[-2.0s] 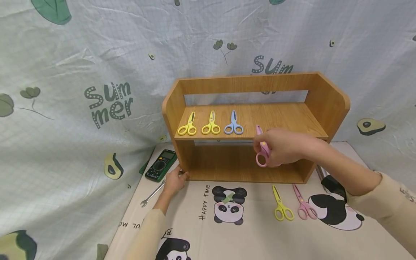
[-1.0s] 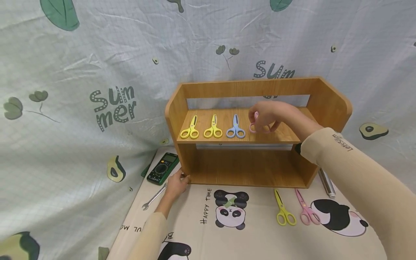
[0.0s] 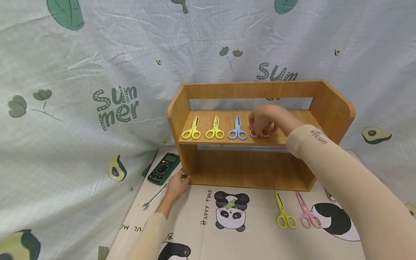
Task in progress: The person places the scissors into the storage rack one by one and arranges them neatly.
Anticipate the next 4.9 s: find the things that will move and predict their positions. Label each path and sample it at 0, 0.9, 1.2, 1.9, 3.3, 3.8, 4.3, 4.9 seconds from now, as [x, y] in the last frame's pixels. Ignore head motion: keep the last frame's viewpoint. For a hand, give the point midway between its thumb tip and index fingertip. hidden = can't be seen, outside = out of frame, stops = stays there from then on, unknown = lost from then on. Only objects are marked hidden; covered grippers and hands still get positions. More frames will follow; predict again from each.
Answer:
right hand: [255, 133] [256, 134] [255, 134] [255, 128] [278, 219] [279, 222] stops

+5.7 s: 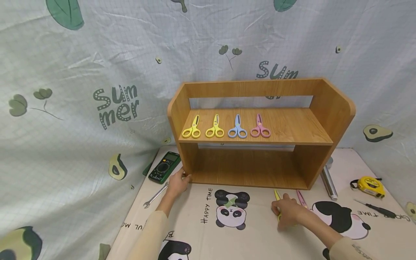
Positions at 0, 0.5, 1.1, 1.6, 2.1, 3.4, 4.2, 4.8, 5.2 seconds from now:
yellow scissors: [280, 208] [280, 208] [282, 201] [282, 181] [287, 156] [286, 126] stops
right hand: [275, 222] [276, 222] [279, 217] [280, 201] [284, 175] [272, 130] [273, 131] [274, 131] [275, 128]

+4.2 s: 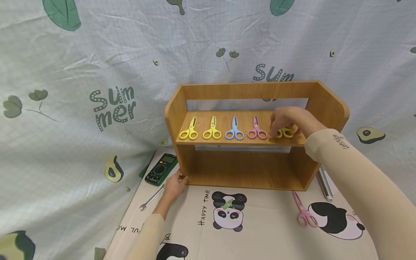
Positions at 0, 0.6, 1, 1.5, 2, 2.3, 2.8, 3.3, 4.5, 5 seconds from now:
right hand: [270, 133] [271, 132] [271, 130] [280, 157] [292, 212] [295, 219] stops

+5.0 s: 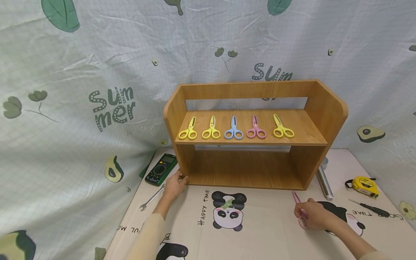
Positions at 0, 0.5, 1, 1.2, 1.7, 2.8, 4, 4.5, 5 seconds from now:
pink scissors: [302, 210] [301, 210] [302, 200] [305, 194] [312, 155] [301, 118] [303, 128] stops
left hand: [182, 173] [182, 173] [182, 173] [182, 173] [182, 173] [183, 173] [183, 173] [182, 173] [191, 171]
right hand: [298, 218] [296, 219] [298, 214] [303, 207] [310, 167] [294, 127] [299, 133] [300, 133] [268, 141]

